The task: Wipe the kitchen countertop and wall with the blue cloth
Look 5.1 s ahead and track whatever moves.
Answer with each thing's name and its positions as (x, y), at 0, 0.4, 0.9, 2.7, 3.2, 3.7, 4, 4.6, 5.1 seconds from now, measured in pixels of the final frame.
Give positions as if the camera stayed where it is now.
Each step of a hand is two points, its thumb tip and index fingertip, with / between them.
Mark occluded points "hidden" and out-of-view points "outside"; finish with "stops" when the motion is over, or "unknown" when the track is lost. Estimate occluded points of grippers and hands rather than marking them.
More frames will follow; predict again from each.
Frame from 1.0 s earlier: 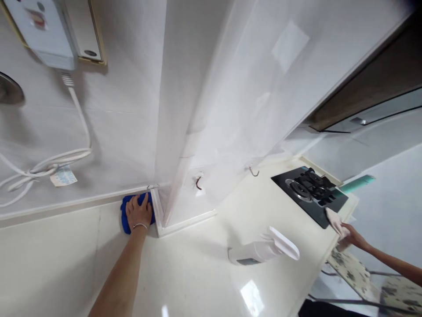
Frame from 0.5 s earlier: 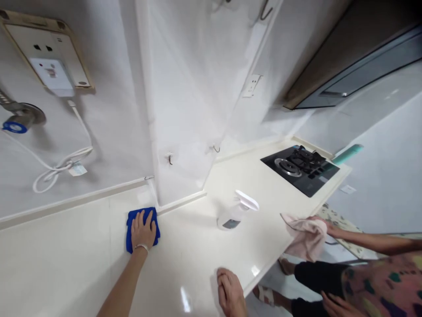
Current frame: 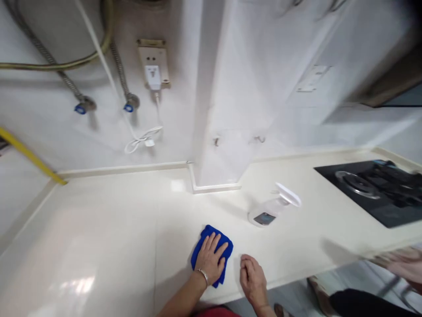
blue cloth: (212, 254) (96, 310) outside hidden (169, 179) (179, 188) (190, 222) (121, 235) (181, 229)
left hand: (220, 259)/(225, 243) (110, 291)/(104, 275) (73, 304)/(56, 297) unknown

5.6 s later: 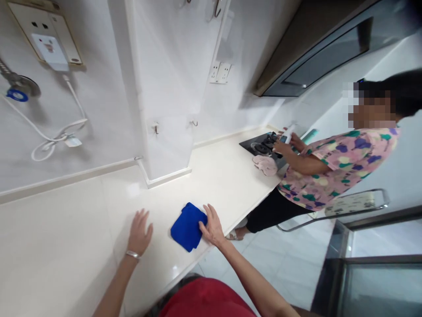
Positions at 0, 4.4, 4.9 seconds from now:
blue cloth: (189, 226) (192, 161) (202, 185)
left hand: (151, 225)/(149, 214) (150, 217)/(137, 214) (150, 218)/(137, 215)
right hand: (201, 224)/(203, 209) (185, 159)/(179, 157) (196, 185)/(192, 175)

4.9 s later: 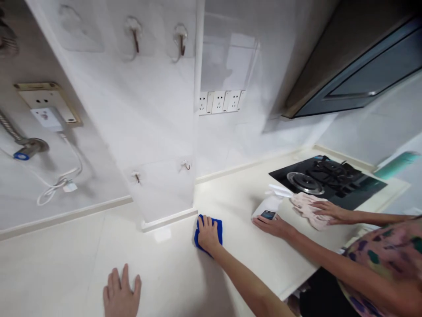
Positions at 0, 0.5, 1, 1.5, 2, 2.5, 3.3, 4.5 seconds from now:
blue cloth: (208, 234) (196, 267) (184, 229) (187, 261) (185, 248) (193, 224) (191, 223) (145, 251)
right hand: (200, 233)/(198, 218) (200, 253)/(202, 248) (190, 242)/(182, 231) (197, 280)/(187, 269) (189, 247)/(188, 235) (194, 226)/(198, 215) (190, 230)/(192, 218) (144, 261)/(147, 242)

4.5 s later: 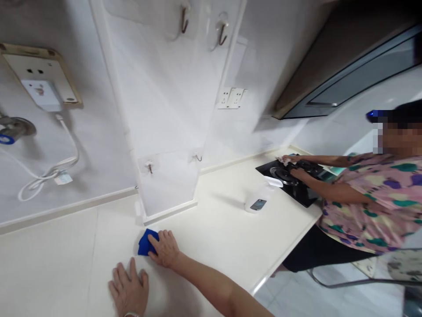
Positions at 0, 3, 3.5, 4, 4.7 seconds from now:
blue cloth: (150, 243) (193, 182) (198, 187) (202, 219) (186, 287)
right hand: (149, 253)/(150, 235) (190, 183)/(188, 179) (194, 190)/(190, 186) (202, 229)/(197, 217) (190, 265)/(178, 277)

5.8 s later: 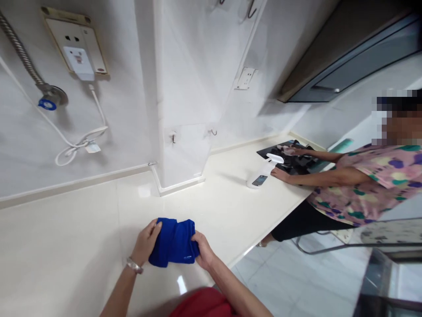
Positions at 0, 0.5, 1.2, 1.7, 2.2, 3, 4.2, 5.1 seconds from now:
blue cloth: (174, 242) (146, 228) (146, 211) (143, 184) (144, 186) (151, 221) (143, 183) (144, 199)
left hand: (160, 222)/(161, 219) (152, 216)/(145, 206) (155, 209)/(149, 199) (149, 181)/(150, 175) (150, 185)/(150, 177) (159, 220)/(159, 207) (150, 177)/(149, 172) (153, 194)/(152, 188)
right hand: (188, 237)/(189, 239) (226, 235)/(225, 225) (225, 236)/(225, 224) unknown

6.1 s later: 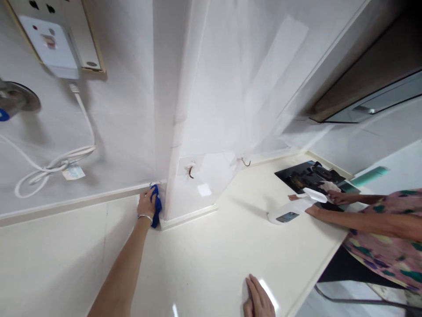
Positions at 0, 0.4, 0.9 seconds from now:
blue cloth: (151, 206) (161, 240) (165, 265)
left hand: (154, 195)/(154, 189) (158, 228)/(160, 218) (169, 263)/(177, 250)

